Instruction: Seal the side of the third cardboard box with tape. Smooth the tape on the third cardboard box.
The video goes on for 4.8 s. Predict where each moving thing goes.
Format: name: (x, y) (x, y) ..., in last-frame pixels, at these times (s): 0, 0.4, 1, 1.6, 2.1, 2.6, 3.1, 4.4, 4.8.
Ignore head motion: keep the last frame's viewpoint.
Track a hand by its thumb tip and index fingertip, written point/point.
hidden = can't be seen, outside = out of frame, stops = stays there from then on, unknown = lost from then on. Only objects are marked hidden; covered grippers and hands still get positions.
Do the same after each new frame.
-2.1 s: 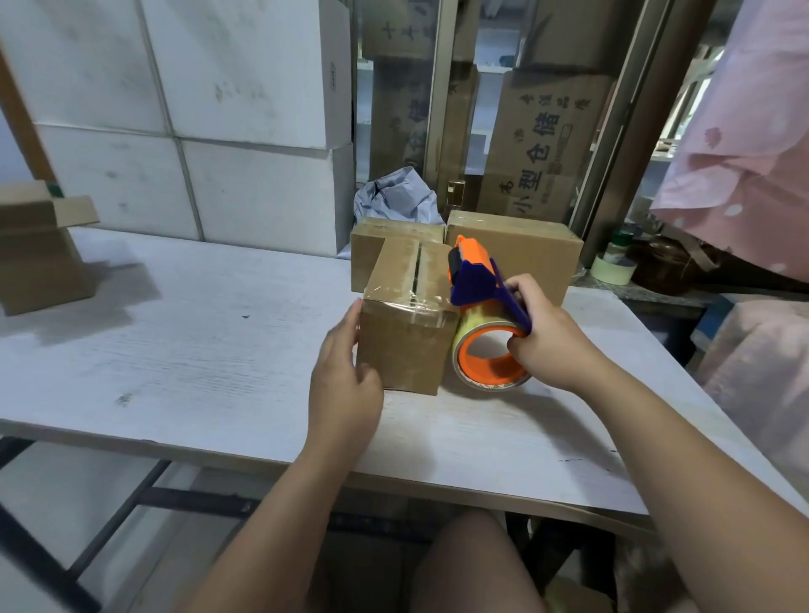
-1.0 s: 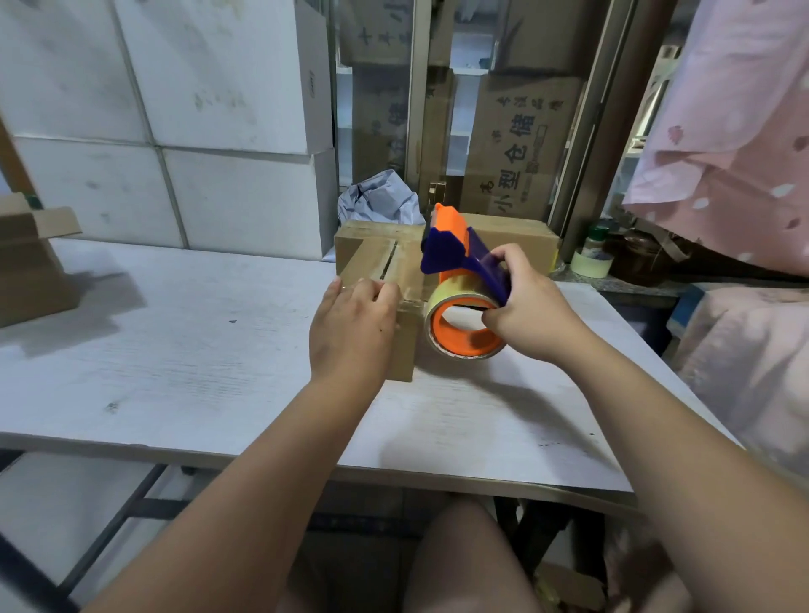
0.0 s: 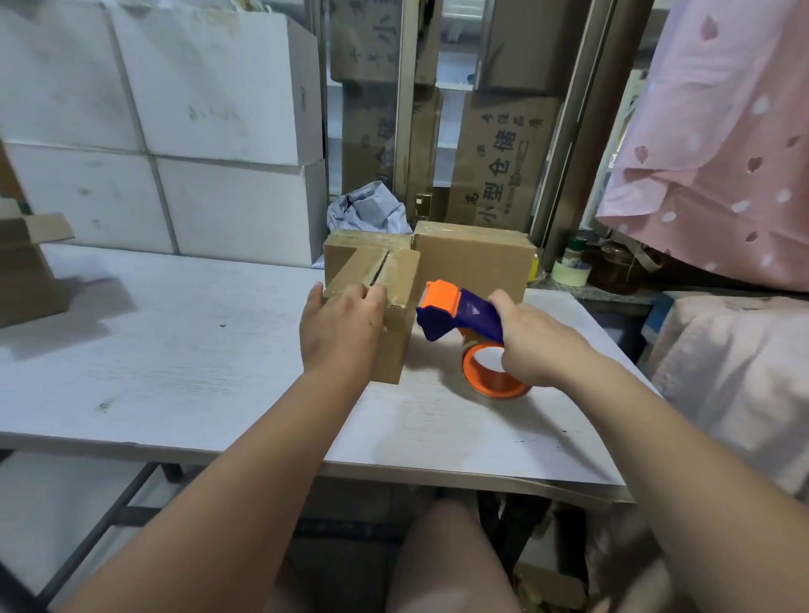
small brown cardboard box: (377, 313) (378, 313) (376, 308) (368, 302) (361, 301) (361, 300) (360, 295) (375, 306) (366, 307)
orange and purple tape dispenser: (475, 335) (491, 337) (476, 324) (469, 296) (471, 326) (485, 353) (487, 367) (484, 342) (471, 335)
left hand: (376, 309)/(375, 295) (378, 307)/(377, 293) (396, 337)/(417, 277) (409, 325)/(410, 297) (420, 369)/(406, 333) (426, 391)/(436, 312) (437, 360)/(442, 278) (383, 248)/(387, 230) (300, 285)/(310, 273)
right hand: (510, 345)/(487, 314) (531, 347)/(501, 323) (499, 308)/(473, 295) (490, 290)/(457, 274) (491, 313)/(472, 313) (513, 339)/(503, 340) (519, 367)/(497, 377) (504, 341)/(507, 314) (425, 282)/(399, 273)

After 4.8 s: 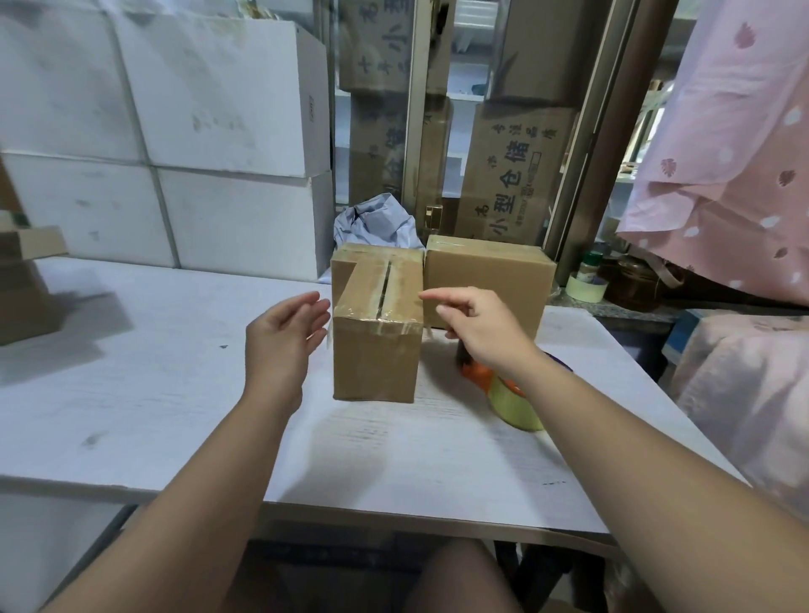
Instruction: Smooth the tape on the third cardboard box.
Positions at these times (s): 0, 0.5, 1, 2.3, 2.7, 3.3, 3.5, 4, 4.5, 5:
left hand: (307, 308)/(318, 295) (334, 325)/(342, 302) (339, 327)/(349, 317) (361, 333)/(358, 314) (361, 333)/(358, 324) (342, 295)/(373, 307) (363, 315)/(369, 308) (366, 322)/(361, 305) (388, 331)/(359, 318) (366, 332)/(366, 316)
right hand: (442, 304)/(415, 294) (431, 326)/(411, 307) (436, 334)/(415, 311) (420, 337)/(419, 308) (419, 330)/(419, 312) (440, 311)/(421, 310) (417, 325)/(420, 320) (418, 329)/(418, 321) (404, 326)/(418, 324) (410, 327)/(419, 323)

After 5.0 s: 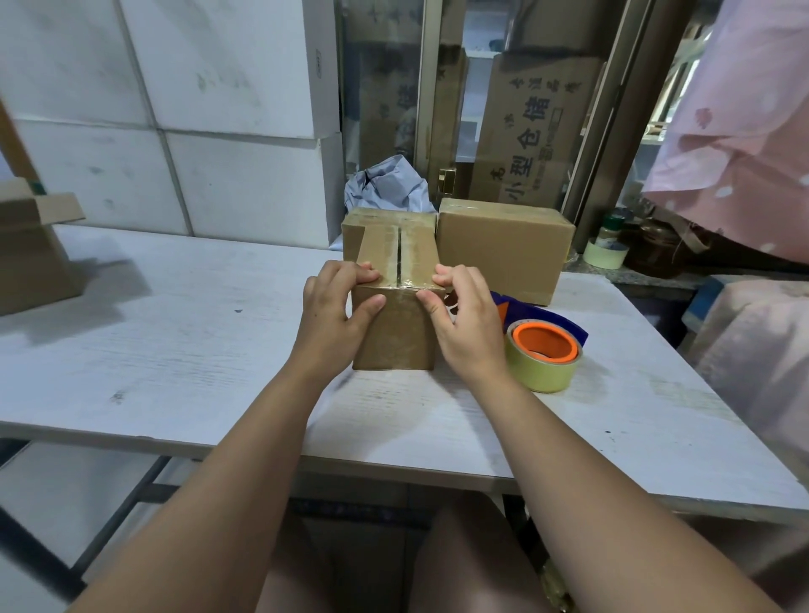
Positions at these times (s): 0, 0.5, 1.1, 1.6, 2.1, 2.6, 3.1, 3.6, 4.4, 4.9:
small brown cardboard box: (396, 298) (394, 299) (395, 298) (356, 327) (349, 316) (365, 316) (399, 308) (418, 304) stops
orange and purple tape dispenser: (540, 343) (540, 343) (540, 343) (540, 343) (540, 343) (540, 343) (540, 343) (528, 343) (549, 244) (524, 247)
left hand: (378, 294)/(378, 278) (355, 286)/(377, 268) (354, 284)/(381, 274) (355, 276)/(362, 264) (296, 245)/(305, 244) (358, 301)/(352, 275) (391, 301)/(395, 275) (417, 294)/(409, 275) (517, 242)/(488, 220) (440, 239)/(433, 234)
right hand: (422, 289)/(431, 286) (429, 287)/(433, 284) (441, 283)/(431, 285) (421, 273)/(414, 270) (413, 288)/(390, 274) (377, 293)/(372, 281) (492, 287)/(477, 268) (536, 334)/(539, 320) (537, 285)/(560, 225) (547, 297)/(546, 218)

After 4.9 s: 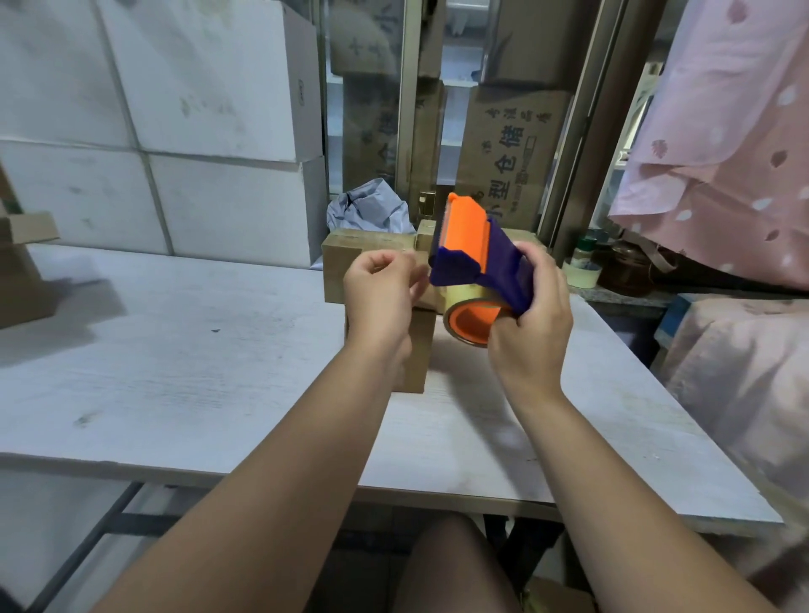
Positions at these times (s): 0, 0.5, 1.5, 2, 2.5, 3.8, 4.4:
small brown cardboard box: (397, 326) (397, 326) (397, 326) (397, 326) (397, 326) (387, 319) (368, 320)
orange and purple tape dispenser: (477, 269) (455, 273) (473, 259) (478, 277) (479, 275) (467, 321) (438, 312)
left hand: (413, 260)/(405, 255) (391, 236)/(357, 223) (324, 275)/(292, 263) (322, 284)/(287, 277) (330, 282)/(297, 272) (338, 335)/(339, 320) (390, 326)/(359, 236)
right hand: (516, 315)/(513, 241) (459, 303)/(494, 257) (487, 282)/(503, 235) (500, 296)/(501, 251) (526, 299)/(503, 247) (490, 348)/(485, 299) (471, 336)/(455, 301)

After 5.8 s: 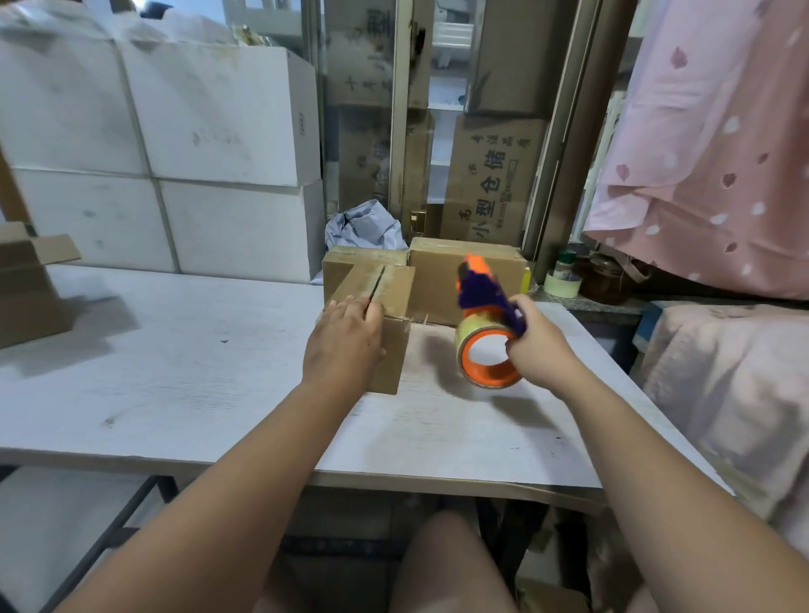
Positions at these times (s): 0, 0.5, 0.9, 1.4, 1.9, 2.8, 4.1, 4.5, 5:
small brown cardboard box: (374, 327) (375, 329) (367, 321) (361, 316) (361, 316) (370, 323) (377, 330) stops
orange and purple tape dispenser: (487, 322) (470, 349) (475, 328) (465, 349) (477, 378) (482, 369) (475, 373) stops
left hand: (382, 337)/(376, 302) (386, 337)/(379, 298) (423, 363)/(436, 285) (429, 381)/(407, 352) (436, 392)/(424, 337) (424, 293)/(431, 269) (379, 346)/(373, 295) (370, 329)/(372, 305) (368, 328)/(367, 313)
right hand: (512, 344)/(494, 312) (496, 341)/(475, 317) (483, 306)/(463, 294) (480, 337)/(467, 338) (510, 372)/(493, 368) (516, 374)/(500, 385) (399, 340)/(385, 298) (402, 322)/(403, 317) (400, 326)/(404, 315)

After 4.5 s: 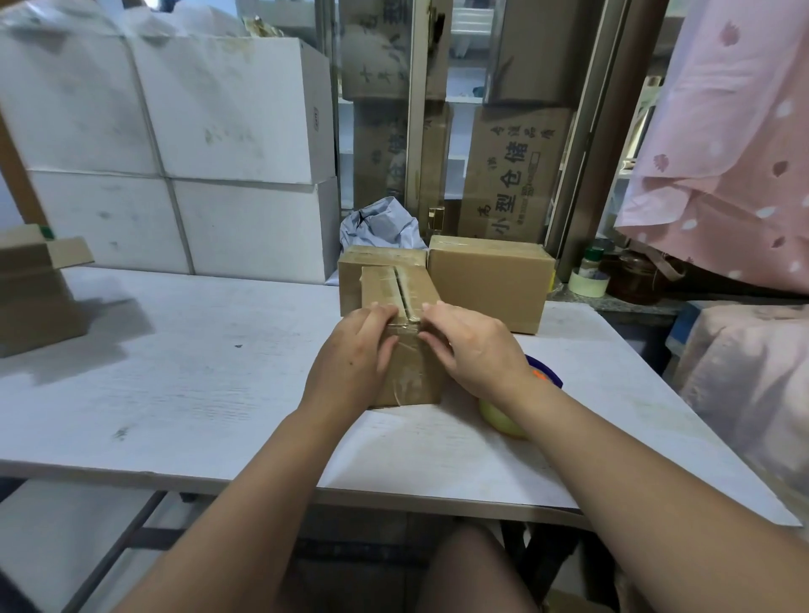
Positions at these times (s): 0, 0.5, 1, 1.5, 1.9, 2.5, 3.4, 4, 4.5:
left hand: (390, 336)/(391, 310) (388, 335)/(387, 319) (362, 319)/(369, 303) (365, 328)/(376, 309) (373, 329)/(381, 316) (384, 335)/(388, 309) (397, 330)/(398, 318) (394, 325)/(390, 328) (397, 327)/(392, 328)
right hand: (425, 329)/(425, 323) (423, 333)/(426, 321) (424, 333)/(429, 322) (426, 330)/(430, 332) (423, 330)/(425, 332) (416, 336)/(425, 325) (445, 328)/(421, 307) (434, 334)/(421, 308) (429, 333)/(424, 309)

